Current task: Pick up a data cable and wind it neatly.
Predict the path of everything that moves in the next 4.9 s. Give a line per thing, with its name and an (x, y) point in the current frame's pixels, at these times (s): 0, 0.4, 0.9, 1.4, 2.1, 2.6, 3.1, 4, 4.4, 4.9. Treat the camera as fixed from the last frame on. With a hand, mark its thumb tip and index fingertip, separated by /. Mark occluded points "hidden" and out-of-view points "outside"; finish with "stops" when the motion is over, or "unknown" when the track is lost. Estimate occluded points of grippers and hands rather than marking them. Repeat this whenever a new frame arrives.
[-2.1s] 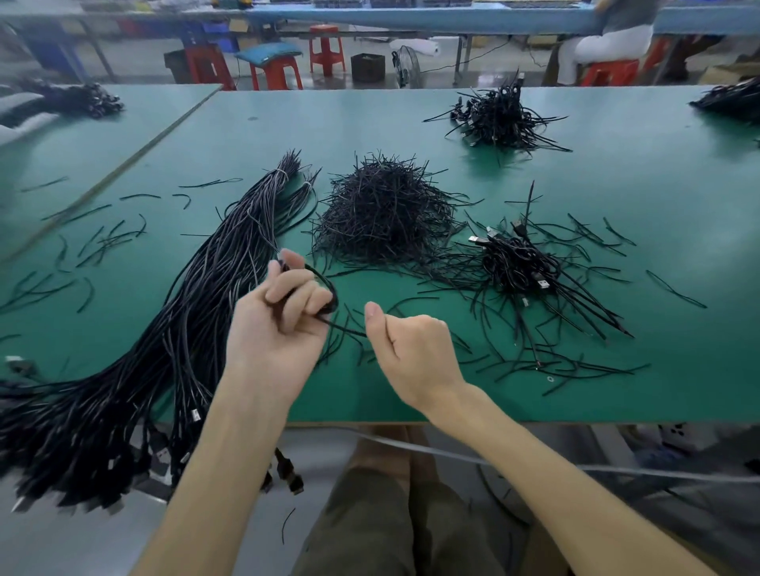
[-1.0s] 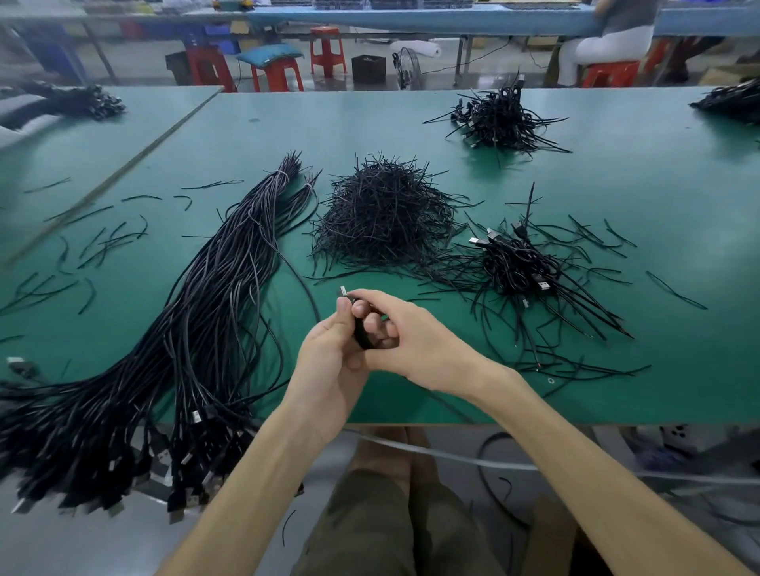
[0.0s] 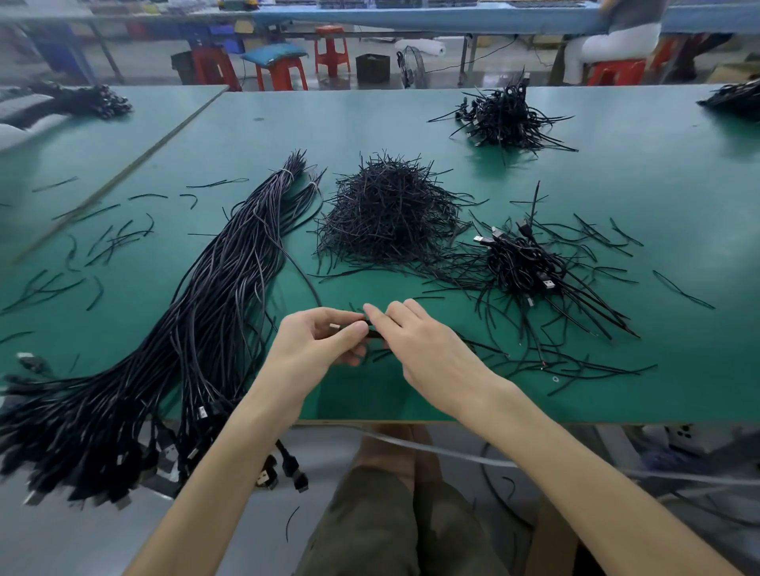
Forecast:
black USB data cable: (369, 330) (383, 336) (388, 319) (395, 303) (358, 281) (383, 283) (395, 290) (382, 293) (391, 301) (390, 304)
black twist tie: hidden hidden hidden (399, 346) (403, 346) (395, 307) (384, 307) stops
left hand: (361, 329)/(364, 320) (372, 329)/(369, 334) (379, 314)/(355, 332) (390, 292)/(387, 335) (349, 278)/(349, 314) (375, 282)/(370, 318) (375, 284)/(382, 325) (366, 278)/(374, 325) (373, 284)/(375, 333) (371, 289)/(364, 330)
right hand: (409, 345)/(368, 292) (423, 349)/(394, 338) (408, 337)/(387, 307) (423, 308)/(399, 299) (416, 337)/(426, 338) (399, 292)/(411, 299) (378, 286)/(403, 298) (388, 311)/(397, 300) (374, 330)/(371, 274) (384, 323)/(393, 319)

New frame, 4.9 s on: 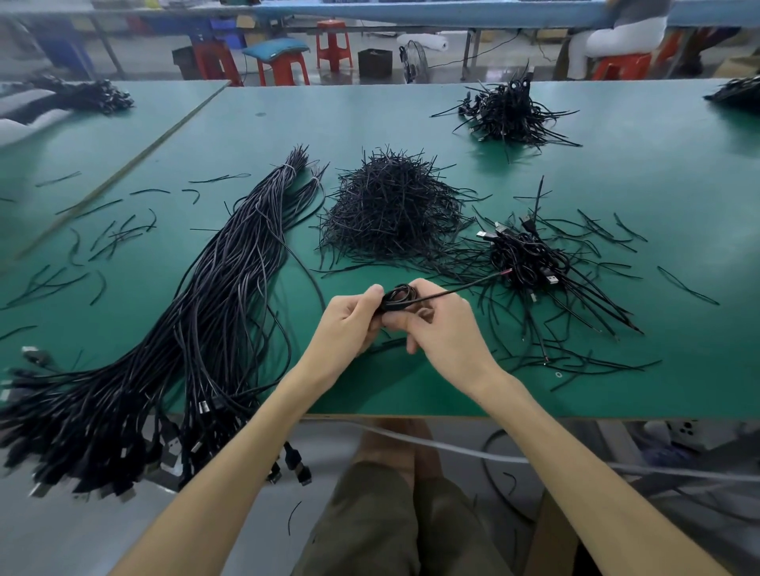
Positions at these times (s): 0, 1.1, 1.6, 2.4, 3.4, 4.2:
black USB data cable: (393, 299) (376, 289) (372, 301) (382, 296) (400, 269) (383, 276)
black twist tie: (386, 308) (374, 297) (381, 297) (390, 290) (392, 281) (385, 283)
left hand: (374, 284)/(367, 325) (363, 276)/(356, 315) (373, 262)/(383, 323) (367, 299)/(398, 262) (385, 270)/(360, 308) (352, 285)/(376, 259)
right hand: (387, 318)/(395, 314) (380, 297)/(382, 308) (394, 288)/(396, 307) (392, 294)/(397, 308) (388, 287)/(381, 303) (394, 285)/(387, 295)

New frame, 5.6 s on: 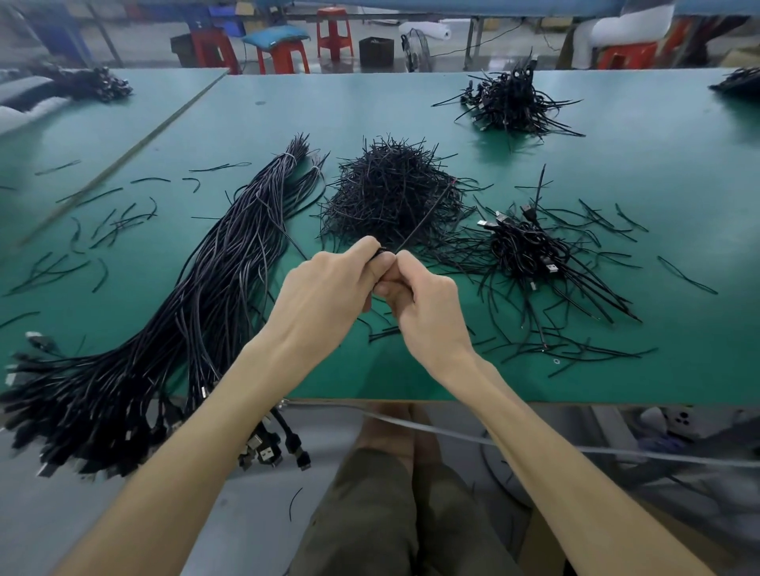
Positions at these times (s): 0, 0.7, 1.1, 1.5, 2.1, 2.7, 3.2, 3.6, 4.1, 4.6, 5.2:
black USB data cable: (382, 259) (363, 302) (366, 278) (433, 268) (529, 241) (522, 246) stops
black USB data cable: hidden hidden hidden hidden (315, 286) (361, 276) (389, 273) (371, 297) (404, 341) (392, 289) (348, 290)
left hand: (387, 250)/(369, 275) (374, 250)/(369, 280) (368, 257)/(368, 267) (350, 268)/(346, 280) (339, 308)/(312, 319) (375, 293)/(384, 312) (357, 260)/(354, 285) (335, 241)/(358, 258) (412, 351)/(376, 390) (370, 295)/(376, 299) (337, 242)/(347, 285)
right hand: (390, 286)/(390, 292) (387, 285)/(394, 291) (397, 279)/(404, 275) (433, 271)/(441, 249) (527, 248)/(547, 230) (391, 325)/(357, 262) (427, 289)/(421, 291) (394, 323)/(400, 329) (406, 332)/(426, 338) (410, 281)/(449, 318) (415, 280)/(452, 323)

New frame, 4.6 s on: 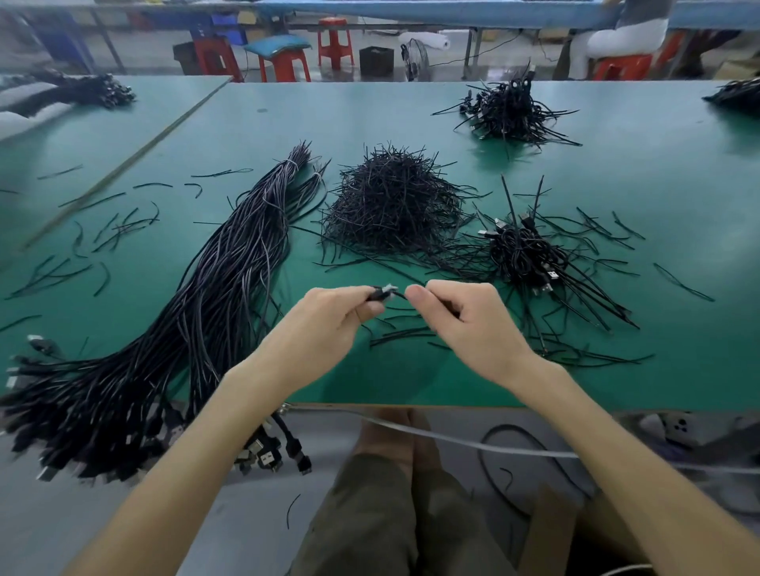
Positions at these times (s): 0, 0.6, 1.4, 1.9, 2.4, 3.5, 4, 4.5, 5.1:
black USB data cable: (393, 295) (350, 296) (355, 300) (359, 290) (356, 292) (374, 337) (384, 315) (343, 269) (353, 270)
black twist tie: hidden (398, 309) (398, 309) (398, 309) (398, 309) (398, 309) (398, 309) (398, 309) (417, 284)
left hand: (371, 301)/(378, 304) (339, 248)/(350, 290) (339, 255)/(338, 302) (345, 265)/(383, 262) (326, 258)/(343, 271) (371, 327)/(361, 336) (377, 307)/(364, 338) (332, 272)/(343, 299) (344, 277)/(357, 302)
right hand: (412, 287)/(450, 324) (416, 286)/(453, 329) (413, 268)/(440, 316) (378, 281)/(388, 323) (342, 316)/(361, 293) (390, 340)/(378, 336) (397, 316)/(385, 300) (423, 327)/(431, 318) (437, 294)/(440, 303)

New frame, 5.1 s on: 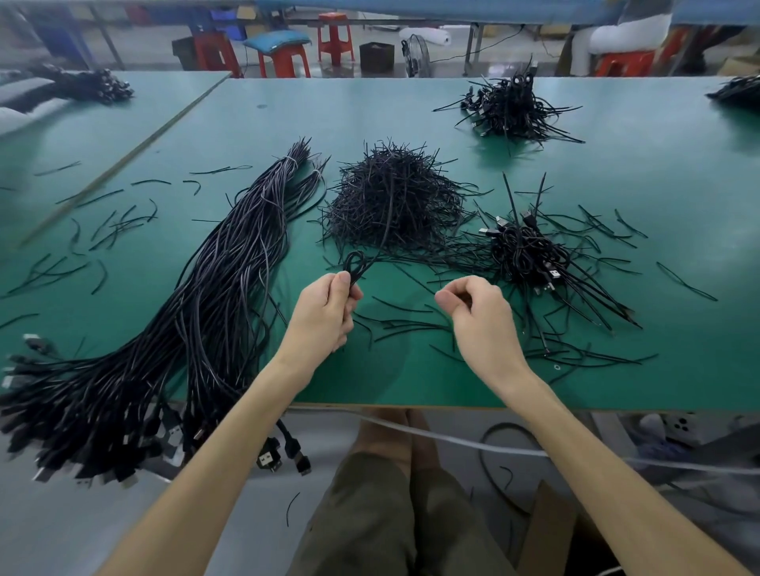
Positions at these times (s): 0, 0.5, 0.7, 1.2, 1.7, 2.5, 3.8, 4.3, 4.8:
black USB data cable: (353, 268) (388, 282) (390, 287) (393, 315) (391, 305) (390, 312) (385, 308) (388, 297) (388, 337)
black twist tie: (418, 283) (391, 300) (393, 301) (380, 296) (384, 315) (396, 319) (394, 313) (392, 314) (396, 322)
left hand: (344, 275)/(356, 300) (375, 280)/(384, 312) (377, 285)/(384, 317) (388, 308)/(370, 343) (384, 299)/(396, 331) (390, 304)/(393, 333) (367, 268)/(390, 341) (388, 328)/(391, 301) (371, 323)/(393, 331)
right hand: (437, 292)/(441, 302) (395, 297)/(394, 310) (399, 302)/(402, 307) (378, 341)/(372, 267) (382, 326)/(378, 303) (404, 315)/(411, 324) (416, 308)/(415, 317) (404, 313)/(410, 323) (414, 319)/(413, 329)

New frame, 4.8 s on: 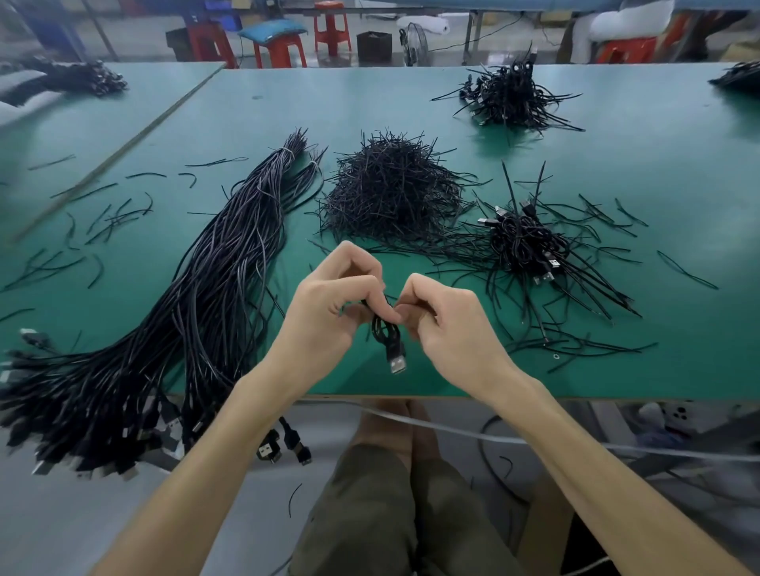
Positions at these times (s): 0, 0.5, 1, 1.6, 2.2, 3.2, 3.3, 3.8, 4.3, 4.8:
black USB data cable: (386, 329) (387, 304) (384, 309) (382, 319) (395, 313) (414, 345) (410, 334) (411, 279) (539, 244) (535, 245)
left hand: (368, 316)/(390, 323) (371, 269)/(363, 313) (397, 324)/(387, 326) (355, 276)/(368, 260) (409, 307)/(405, 316) (406, 311)/(410, 319) (395, 303)/(412, 312) (430, 295)/(426, 279) (255, 268)/(222, 260) (251, 272)/(224, 269)
right hand: (412, 311)/(411, 320) (411, 301)/(421, 317) (413, 317)/(405, 316) (409, 316)/(408, 325) (431, 312)/(425, 317) (414, 321)/(423, 331) (409, 314)/(417, 325) (413, 304)/(414, 272) (541, 240)/(552, 241) (521, 265)/(555, 241)

